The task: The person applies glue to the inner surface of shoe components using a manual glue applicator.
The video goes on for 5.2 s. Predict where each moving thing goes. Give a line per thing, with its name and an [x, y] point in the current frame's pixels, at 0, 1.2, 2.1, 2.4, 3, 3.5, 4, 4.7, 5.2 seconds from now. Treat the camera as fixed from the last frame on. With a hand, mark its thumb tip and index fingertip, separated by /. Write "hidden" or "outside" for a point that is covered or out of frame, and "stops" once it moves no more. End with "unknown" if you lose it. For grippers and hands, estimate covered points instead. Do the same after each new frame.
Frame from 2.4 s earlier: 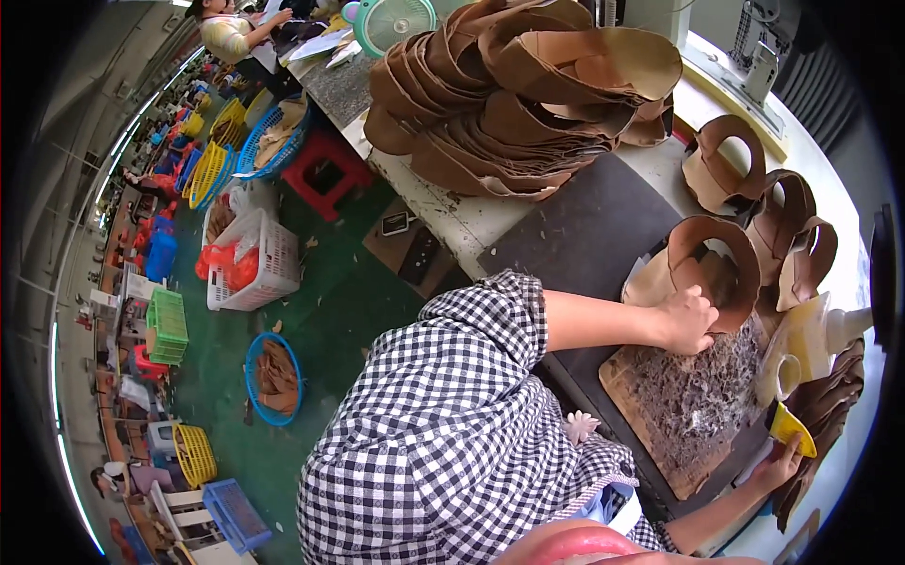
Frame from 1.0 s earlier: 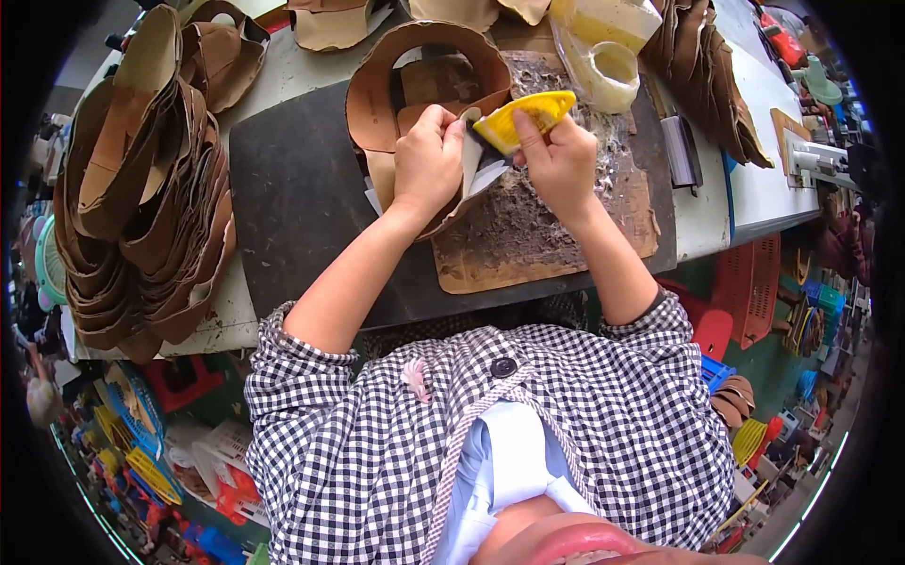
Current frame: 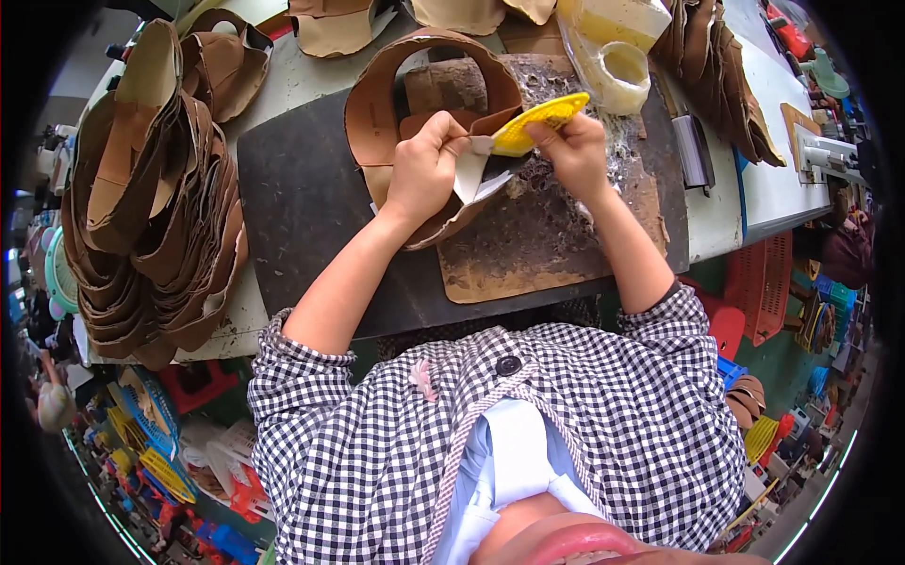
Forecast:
yellow glue brush: [537, 123] [556, 126] [629, 139] [623, 135] [553, 191] [512, 172] [640, 61] [668, 119] [529, 133]
brown leather shoe upper: [431, 130] [435, 132] [312, 5] stops
brown leather shoe upper: [134, 138] [134, 138] [148, 126] [125, 128] [431, 118] [420, 114] [444, 109] [428, 106] [428, 106]
left hand: [459, 139]/[460, 137] [473, 139]/[468, 144] [187, 112]/[131, 87] [104, 143]/[108, 143] [477, 173]/[465, 162] [435, 125]/[427, 133] [462, 128]/[452, 135] [436, 127]/[433, 132] [443, 125]/[448, 134]
right hand: [527, 126]/[527, 124] [552, 127]/[554, 119] [644, 129]/[638, 132] [630, 127]/[622, 131] [555, 184]/[529, 174] [503, 161]/[486, 163] [634, 58]/[641, 60] [681, 108]/[675, 106] [532, 134]/[526, 122]

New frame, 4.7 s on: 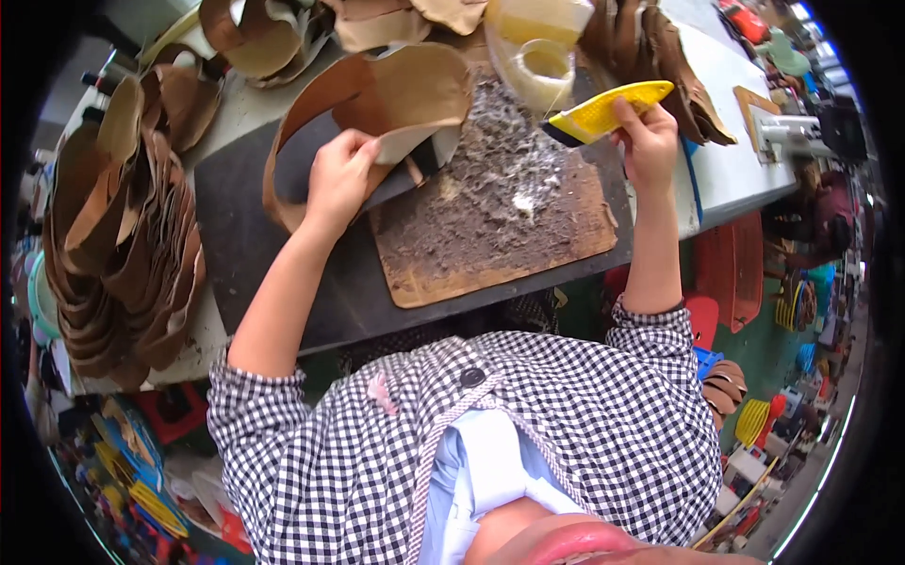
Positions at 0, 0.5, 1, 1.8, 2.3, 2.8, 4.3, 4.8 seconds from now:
yellow glue brush: [605, 112] [461, 140] [447, 169] [475, 142] [521, 125] [622, 68] [467, 116] [458, 139]
brown leather shoe upper: [371, 124] [365, 125] [374, 122] [379, 124] [392, 123] [393, 87] [371, 136] [375, 140]
left hand: [375, 143]/[373, 148] [381, 141]/[387, 149] [393, 137]/[397, 145] [397, 139]/[399, 147] [413, 190]/[417, 174] [313, 108]/[333, 94] [390, 142]/[387, 150] [394, 147]/[394, 157]
right hand: [618, 99]/[612, 98] [465, 140]/[457, 130] [453, 171]/[443, 152] [471, 143]/[467, 133] [517, 133]/[517, 116] [627, 61]/[623, 60] [457, 122]/[459, 114] [447, 143]/[447, 138]

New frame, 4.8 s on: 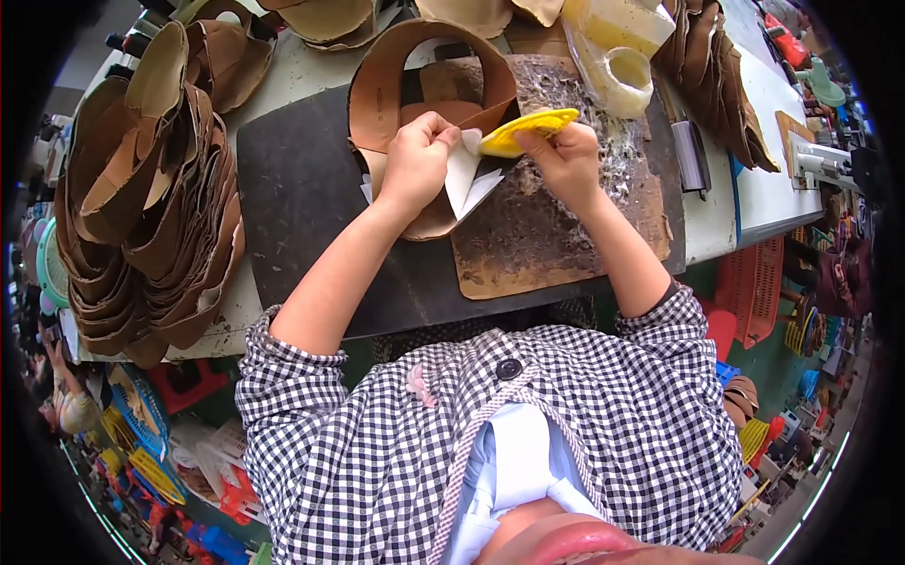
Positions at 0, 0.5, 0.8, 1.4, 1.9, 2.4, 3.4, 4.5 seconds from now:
yellow glue brush: [527, 131] [510, 192] [519, 207] [546, 110] [627, 155] [631, 136] [582, 187] [632, 63]
brown leather shoe upper: [431, 120] [426, 123] [426, 122] [430, 134] [417, 23] [398, 35] stops
brown leather shoe upper: [134, 138] [134, 138] [134, 138] [134, 138] [134, 138] [134, 138] [419, 122] [450, 117]
left hand: [455, 130]/[453, 140] [451, 129]/[458, 143] [453, 132]/[455, 148] [463, 125]/[456, 136] outside [499, 168]/[501, 121] [475, 201]/[463, 171] [465, 146]/[449, 162]
right hand: [517, 134]/[516, 129] [499, 196]/[497, 189] [508, 212]/[506, 202] [542, 108]/[548, 102] [636, 152]/[630, 149] [646, 136]/[642, 134] [597, 174]/[588, 164] [630, 61]/[637, 62]

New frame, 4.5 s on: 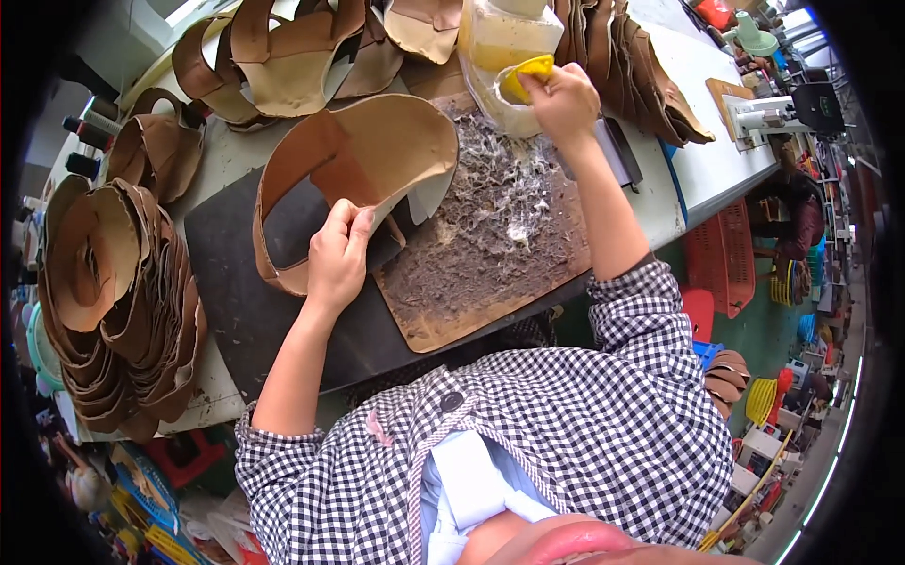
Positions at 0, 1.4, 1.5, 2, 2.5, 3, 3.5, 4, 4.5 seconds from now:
yellow glue brush: [526, 78] [412, 257] [419, 240] [437, 210] [440, 206] [514, 138] [591, 89] [502, 179] [429, 202]
brown leather shoe upper: [361, 177] [350, 170] [350, 171] [352, 172] [353, 171] [360, 174] [360, 172] [336, 192] [337, 189]
left hand: [366, 209]/[357, 226] [357, 189]/[367, 198] [356, 193]/[366, 201] [354, 197]/[364, 205] [360, 194]/[368, 207] [390, 258]/[398, 222] [304, 248]/[320, 229] [408, 225]/[386, 215] [354, 192]/[348, 198]
right hand: [522, 76]/[532, 74] [418, 254]/[406, 244] [424, 236]/[415, 225] [438, 213]/[435, 201] [437, 209]/[434, 203] [509, 149]/[509, 137] [595, 87]/[590, 86] [511, 159]/[482, 160] [413, 199]/[414, 196]

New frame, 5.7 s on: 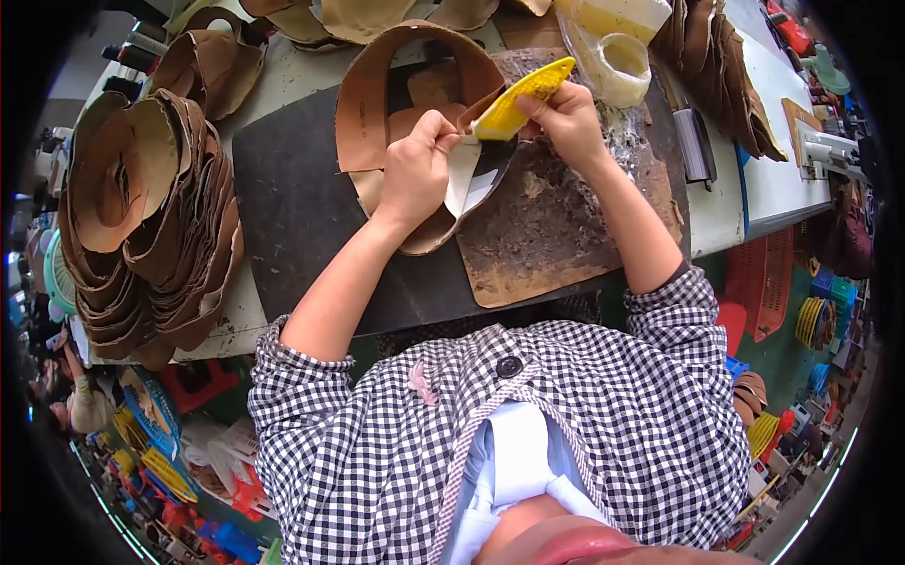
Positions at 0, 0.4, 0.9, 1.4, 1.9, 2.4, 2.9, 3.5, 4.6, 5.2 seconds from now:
yellow glue brush: [520, 100] [517, 92] [513, 155] [532, 147] [582, 79] [632, 130] [724, 86] [708, 126] [488, 221] [669, 67]
brown leather shoe upper: [421, 130] [418, 129] [418, 135] [424, 129] [419, 128] outside stops
brown leather shoe upper: [122, 172] [122, 172] [122, 172] [122, 172] [122, 172] [122, 172] [108, 176] [134, 182] [403, 138] [420, 115]
left hand: [451, 134]/[448, 137] [448, 137]/[447, 139] [444, 127]/[449, 138] [447, 125]/[452, 139] [459, 111]/[435, 98] unknown
right hand: [519, 94]/[515, 95] [511, 94]/[506, 92] [508, 157]/[505, 153] [523, 152]/[524, 145] [582, 77]/[580, 82] [645, 119]/[638, 128] [735, 84]/[724, 66] [712, 126]/[701, 111] [481, 218]/[453, 196] [665, 55]/[662, 55]

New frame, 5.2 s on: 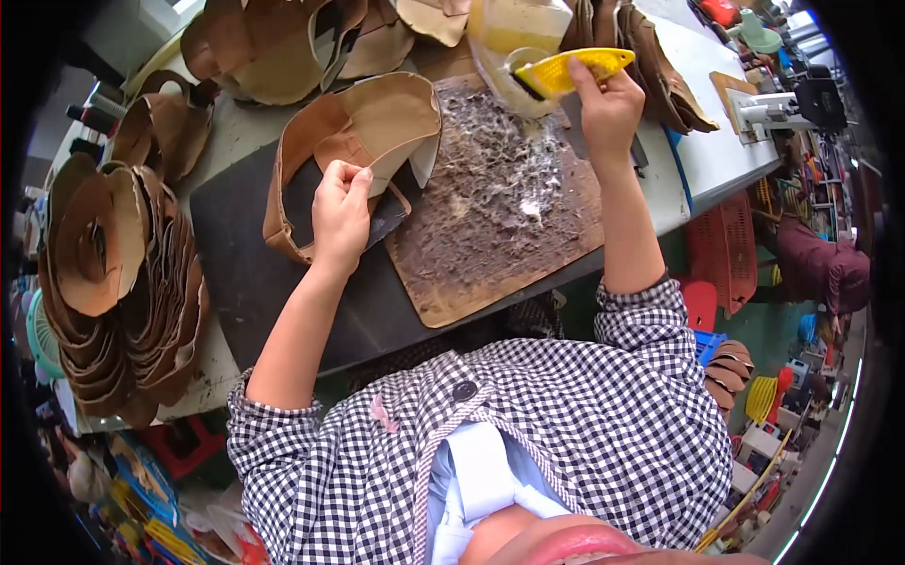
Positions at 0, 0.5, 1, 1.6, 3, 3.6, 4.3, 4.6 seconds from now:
yellow glue brush: [571, 71] [621, 61] [470, 153] [423, 227] [430, 209] [572, 54] [611, 81] [607, 91]
brown leather shoe upper: [353, 155] [359, 152] [347, 156] [354, 155] [360, 152] [347, 121] [320, 184] [326, 182]
left hand: [364, 168]/[364, 181] [362, 166]/[365, 179] [364, 160]/[371, 162] [371, 159]/[378, 162] [383, 163]/[380, 168] [353, 154]/[368, 139] [421, 204]/[399, 199] [405, 198]/[404, 199]
right hand: [564, 60]/[564, 61] [621, 55]/[621, 53] [470, 156]/[460, 146] [431, 223]/[416, 212] [433, 204]/[423, 202] [572, 45]/[575, 46] [627, 79]/[627, 80] [625, 89]/[619, 82]

